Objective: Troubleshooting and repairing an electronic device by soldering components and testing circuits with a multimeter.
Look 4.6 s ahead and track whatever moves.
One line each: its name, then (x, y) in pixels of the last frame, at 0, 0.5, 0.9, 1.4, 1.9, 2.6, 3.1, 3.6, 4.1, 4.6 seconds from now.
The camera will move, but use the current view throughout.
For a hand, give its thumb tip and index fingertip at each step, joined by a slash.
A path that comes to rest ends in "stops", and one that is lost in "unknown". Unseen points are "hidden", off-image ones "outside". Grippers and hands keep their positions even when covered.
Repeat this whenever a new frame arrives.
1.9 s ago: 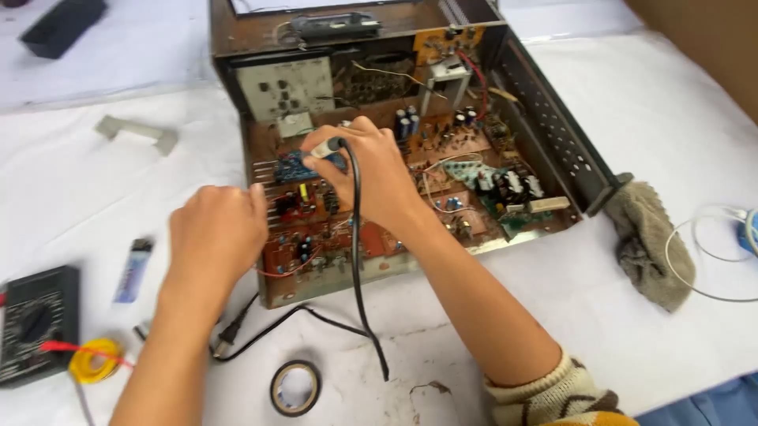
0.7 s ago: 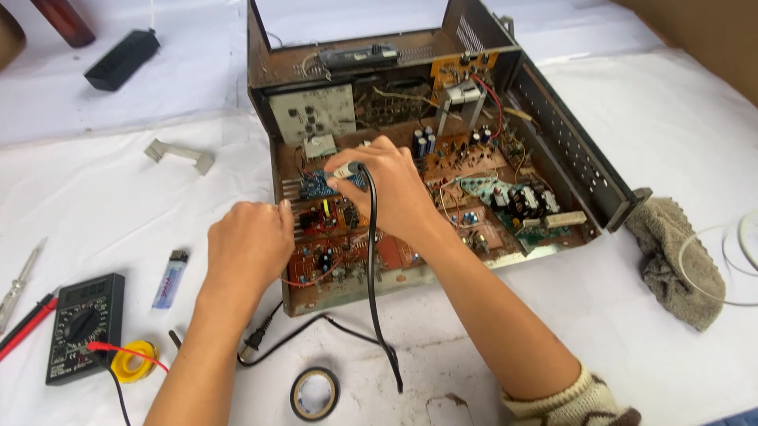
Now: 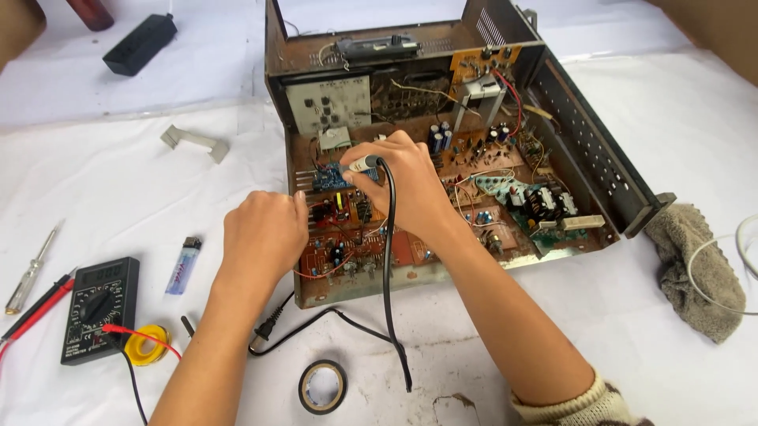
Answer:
white and grey soldering iron with black cord: (360, 164) (360, 164) (361, 162) (448, 99) (443, 101) (422, 115) stops
right hand: (353, 173)/(341, 165) (352, 173)/(342, 164) (353, 172)/(342, 161) (423, 111)/(433, 85) (428, 118)/(430, 99) (410, 134)/(410, 121) stops

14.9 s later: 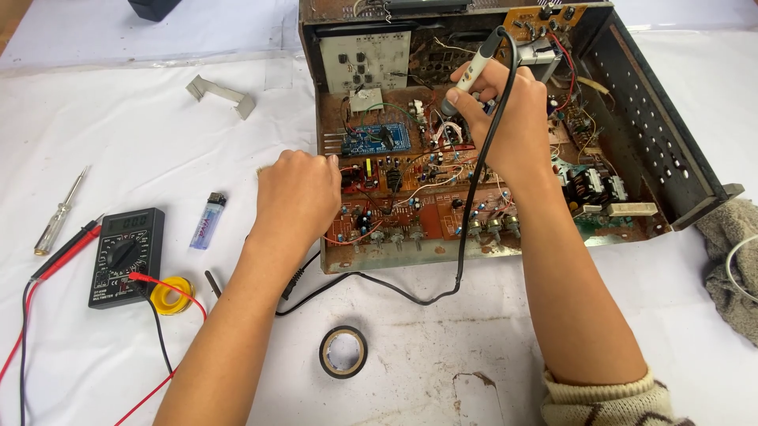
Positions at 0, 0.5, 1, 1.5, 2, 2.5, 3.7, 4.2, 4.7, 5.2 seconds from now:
white and grey soldering iron with black cord: (469, 76) (474, 71) (472, 69) (471, 69) (479, 61) (489, 56) (499, 50) (486, 56) (481, 61) (485, 55)
right hand: (456, 98)/(457, 80) (458, 91)/(460, 72) (454, 88)/(456, 66) (455, 88)/(459, 68) (460, 79)/(463, 55) (466, 69)/(475, 43) (476, 66)/(485, 40) (466, 76)/(470, 55) (462, 77)/(463, 53) (461, 73)/(466, 49)

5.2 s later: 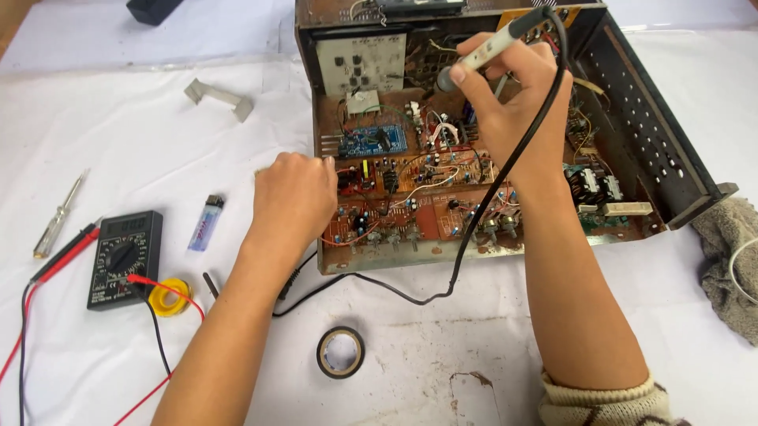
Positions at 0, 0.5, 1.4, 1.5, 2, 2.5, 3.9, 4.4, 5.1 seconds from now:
white and grey soldering iron with black cord: (478, 57) (469, 69) (469, 65) (475, 58) (470, 64) (471, 62) (474, 65) (472, 67) (465, 76)
right hand: (455, 75)/(459, 51) (448, 87)/(451, 68) (449, 84)/(451, 60) (455, 76)/(458, 49) (450, 82)/(452, 55) (454, 84)/(457, 57) (452, 83)/(457, 59) (452, 83)/(455, 65) (451, 94)/(454, 76)

